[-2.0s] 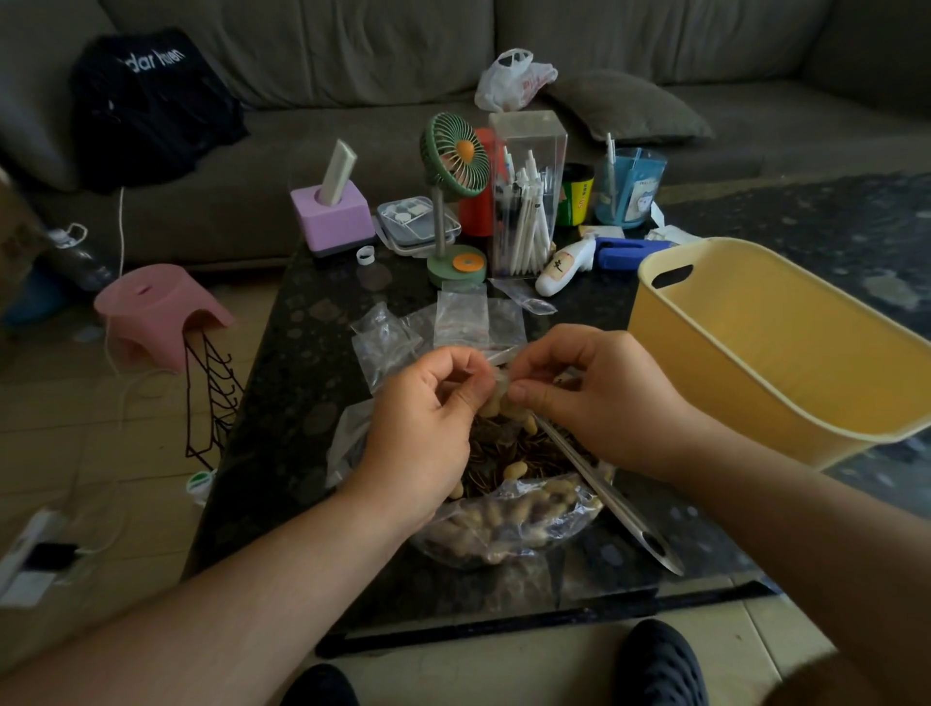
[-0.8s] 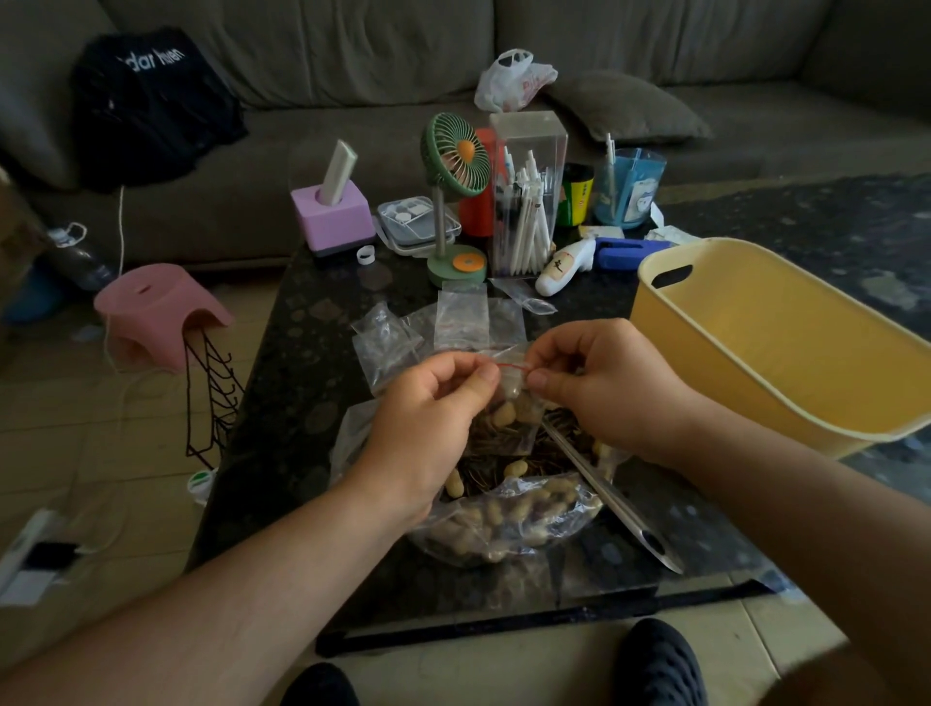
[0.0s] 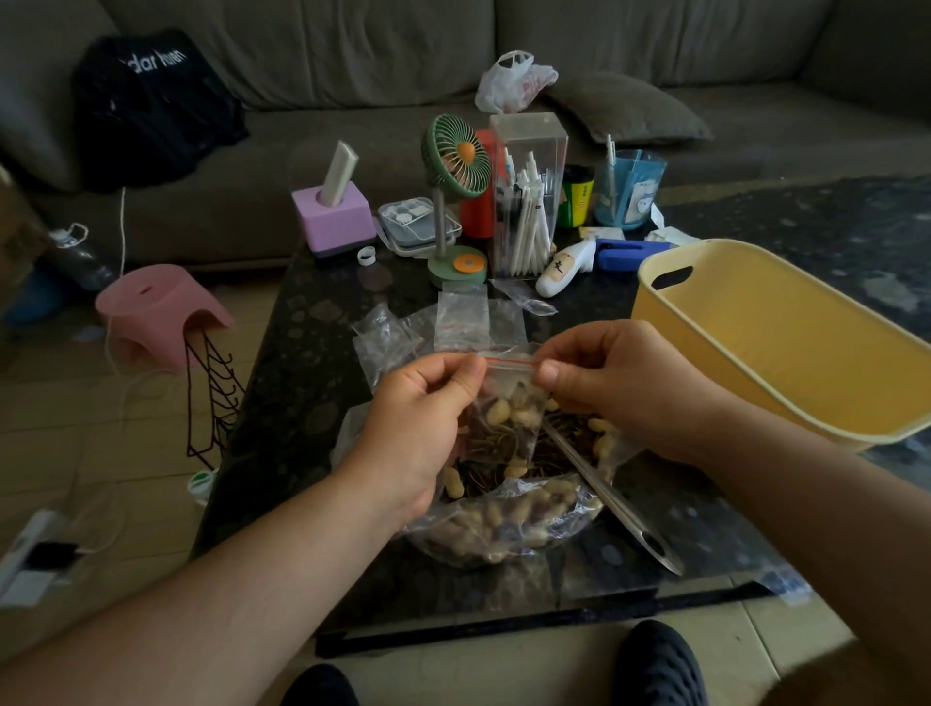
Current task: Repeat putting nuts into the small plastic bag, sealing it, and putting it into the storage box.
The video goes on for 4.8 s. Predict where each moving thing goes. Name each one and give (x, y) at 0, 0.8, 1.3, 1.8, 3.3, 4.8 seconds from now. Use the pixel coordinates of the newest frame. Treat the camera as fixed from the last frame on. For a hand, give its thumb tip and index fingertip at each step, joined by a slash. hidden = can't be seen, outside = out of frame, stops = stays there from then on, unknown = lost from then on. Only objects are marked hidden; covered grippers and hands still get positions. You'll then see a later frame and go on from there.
small zip bag with red strip: (505, 408) (514, 352) (519, 351) (706, 235) (744, 335) hidden
yellow plastic storage box: (788, 346) (788, 346) (788, 346) (788, 346) outside (782, 343)
large plastic bag of nuts and seeds: (492, 485) (492, 485) (492, 485) (492, 485) (492, 485) (476, 459)
left hand: (475, 361)/(494, 369) (518, 388)/(517, 365) (537, 399)/(526, 358) (648, 305)/(649, 317) (793, 383)/(791, 358) (397, 365)/(397, 374)
right hand: (536, 368)/(530, 366) (529, 383)/(515, 373) (532, 363)/(514, 366) (717, 233)/(721, 222) (765, 337)/(736, 289) (459, 382)/(450, 388)

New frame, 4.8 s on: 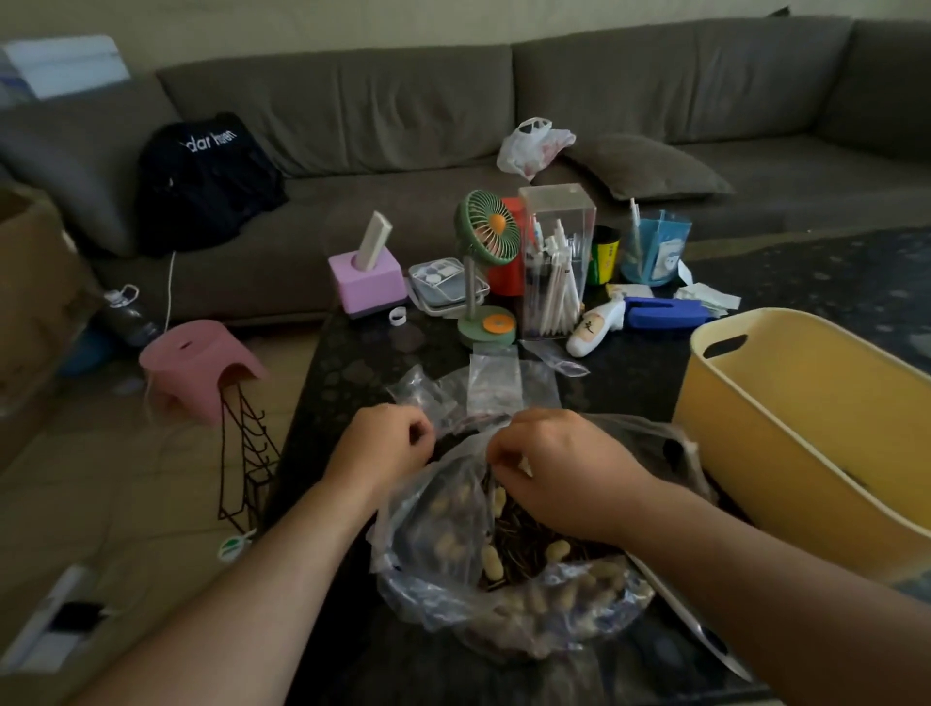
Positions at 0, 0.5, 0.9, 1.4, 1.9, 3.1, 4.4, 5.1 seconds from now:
small zip bag with red strip: (419, 405) (469, 422) (528, 442) (532, 470) (542, 475) (512, 434) (493, 481) (479, 479)
long metal spoon: (662, 590) (662, 590) (662, 590) (662, 590) (662, 590) (654, 410) (631, 376) (591, 433)
large plastic bag of nuts and seeds: (516, 542) (530, 560) (530, 560) (530, 560) (530, 560) (572, 486) (553, 547) (543, 553)
left hand: (430, 432)/(430, 441) (514, 444)/(514, 430) (510, 440)/(512, 428) (588, 546)/(549, 417) (606, 515)/(563, 431) (547, 434)/(539, 423) (498, 487)/(501, 477) (494, 495)/(502, 476)
right hand: (496, 457)/(487, 462) (486, 415)/(489, 414) (548, 428)/(519, 406) (549, 453)/(540, 438) (561, 452)/(554, 438) (596, 417)/(572, 426) (601, 395)/(612, 427) (546, 455)/(546, 474)

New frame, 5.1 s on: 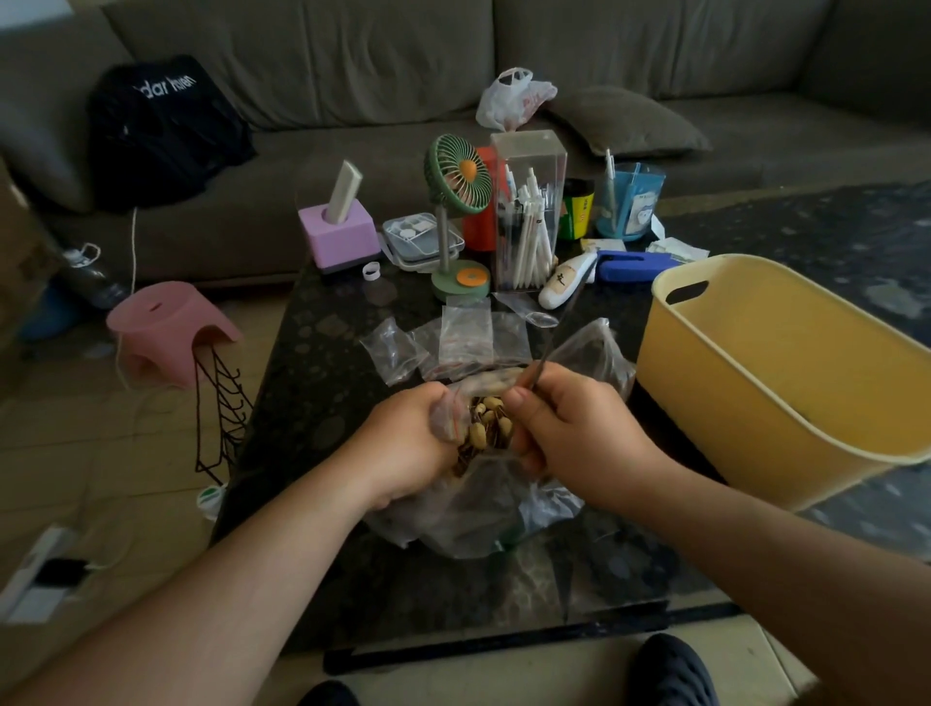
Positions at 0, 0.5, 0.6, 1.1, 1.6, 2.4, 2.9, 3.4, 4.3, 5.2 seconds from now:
small zip bag with red strip: (448, 418) (438, 409) (439, 410) (453, 399) (480, 413) (494, 411) (496, 404) (495, 399) (498, 401) (546, 469)
long metal spoon: (544, 358) (581, 371) (582, 369) (627, 327) (666, 291) (645, 286) (612, 304) (607, 312) (658, 298) (606, 336)
large plastic bag of nuts and seeds: (492, 459) (507, 469) stops
left hand: (462, 433)/(470, 415) (444, 437)/(458, 415) (454, 435)/(455, 415) (503, 434)/(464, 351) (519, 449)/(489, 380) (543, 440)/(512, 379) (538, 435)/(507, 368) (546, 423)/(506, 362) (537, 417)/(519, 376) (583, 469)/(543, 417)
right hand: (508, 390)/(508, 407) (529, 387)/(517, 402) (538, 381)/(523, 402) (590, 335)/(572, 360) (635, 293)/(615, 328) (596, 305)/(583, 336) (564, 338)/(559, 352) (564, 328)/(555, 343) (588, 309)/(566, 316) (584, 355)/(601, 374)

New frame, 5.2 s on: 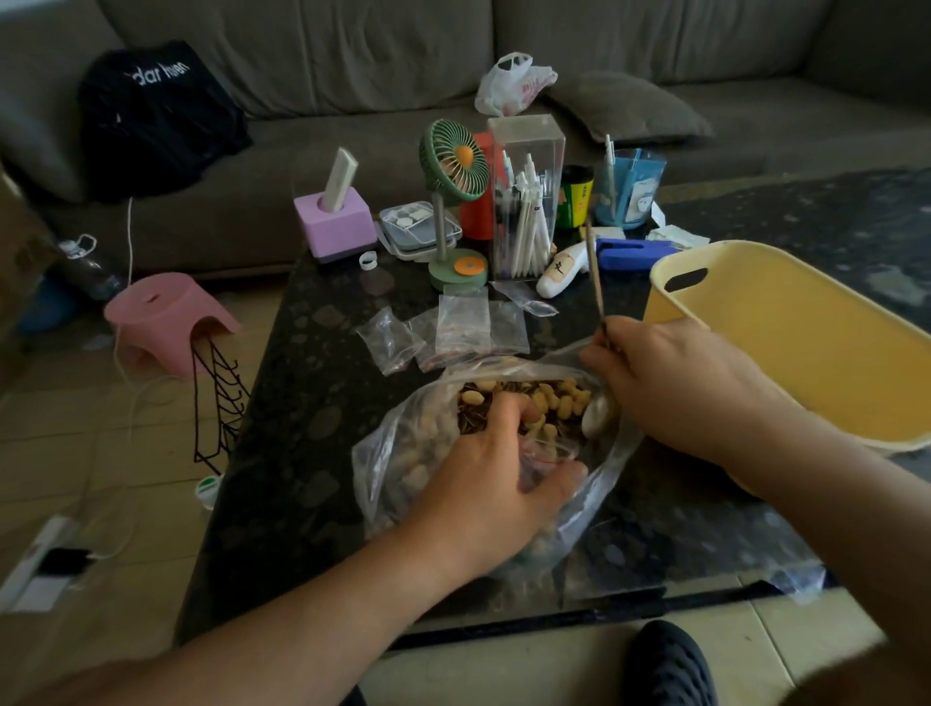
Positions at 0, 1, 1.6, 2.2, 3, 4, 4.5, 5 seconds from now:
small zip bag with red strip: (541, 457) (476, 419) (480, 415) (471, 400) (474, 414) (488, 397) stops
long metal spoon: (602, 323) (609, 347) (607, 358) (631, 338) (648, 294) (597, 315) (598, 337) (629, 339)
left hand: (579, 457)/(539, 406) (513, 434)/(500, 402) (512, 435)/(497, 385) (504, 435)/(483, 365) (472, 461)/(484, 392) (526, 416)/(493, 369) (521, 415)/(488, 372) (515, 417)/(487, 383)
right hand: (580, 343)/(598, 361) (570, 367)/(574, 390) (567, 365)/(571, 392) (604, 335)/(590, 364) (608, 299)/(594, 327) (550, 335)/(544, 339) (555, 338)/(542, 338) (562, 331)/(547, 330)

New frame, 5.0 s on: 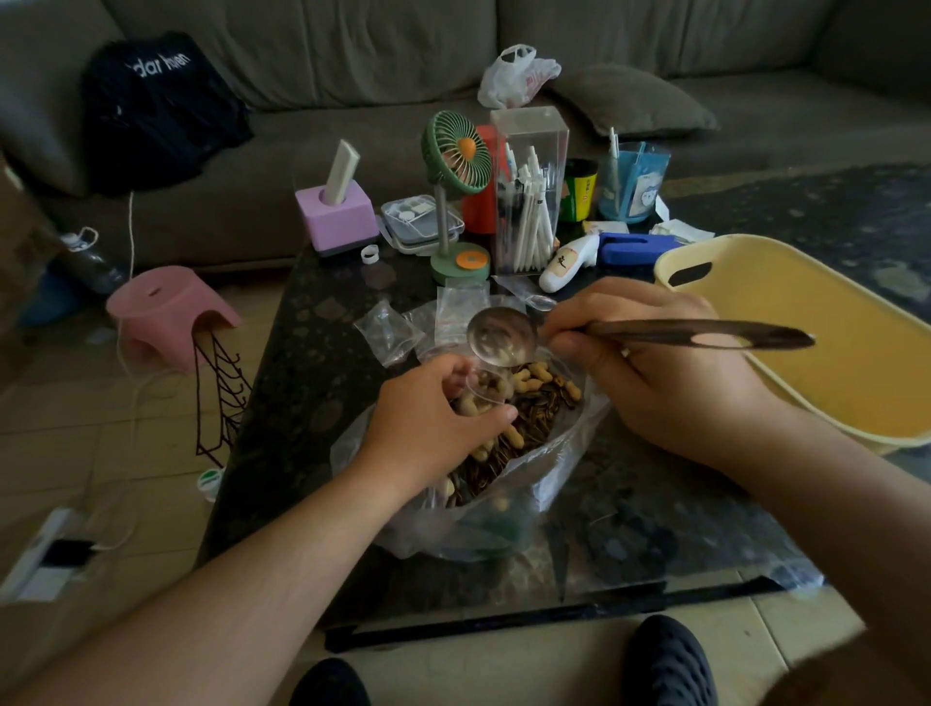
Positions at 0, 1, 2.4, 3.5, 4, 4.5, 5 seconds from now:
small zip bag with red strip: (484, 393) (463, 402) (502, 394) (482, 386) stops
long metal spoon: (633, 332) (568, 491) stops
left hand: (516, 411)/(488, 376) (439, 383)/(462, 379) (451, 346)/(460, 351) (449, 347)/(458, 346) (443, 350)/(461, 363) (456, 353)/(470, 351) (452, 361)/(470, 362)
right hand: (565, 324)/(549, 324) (565, 457)/(514, 448) (497, 396)/(493, 364) (517, 354)/(511, 357) (514, 360)/(512, 357) (517, 353)/(515, 359) (506, 362)/(505, 365)

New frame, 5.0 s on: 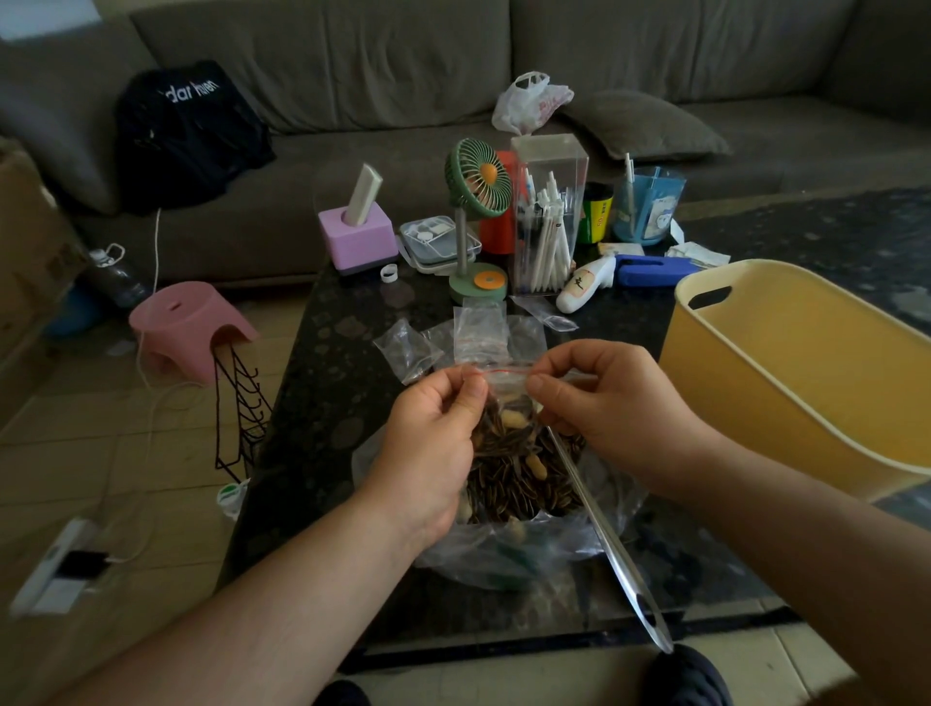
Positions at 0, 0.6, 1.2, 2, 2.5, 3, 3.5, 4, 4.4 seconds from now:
left hand: (476, 382)/(494, 383) (477, 390)/(497, 387) (493, 380)/(510, 377) (499, 387)/(517, 387) (483, 377)/(499, 373) (477, 376)/(490, 369) (472, 372)/(484, 370) (493, 392)/(508, 391) (497, 385)/(508, 382)
right hand: (531, 385)/(531, 387) (521, 390)/(520, 393) (527, 385)/(523, 388) (516, 392)/(514, 397) (539, 371)/(535, 379) (546, 376)/(543, 378) (548, 378)/(545, 382) (513, 413)/(518, 396) (520, 396)/(529, 396)

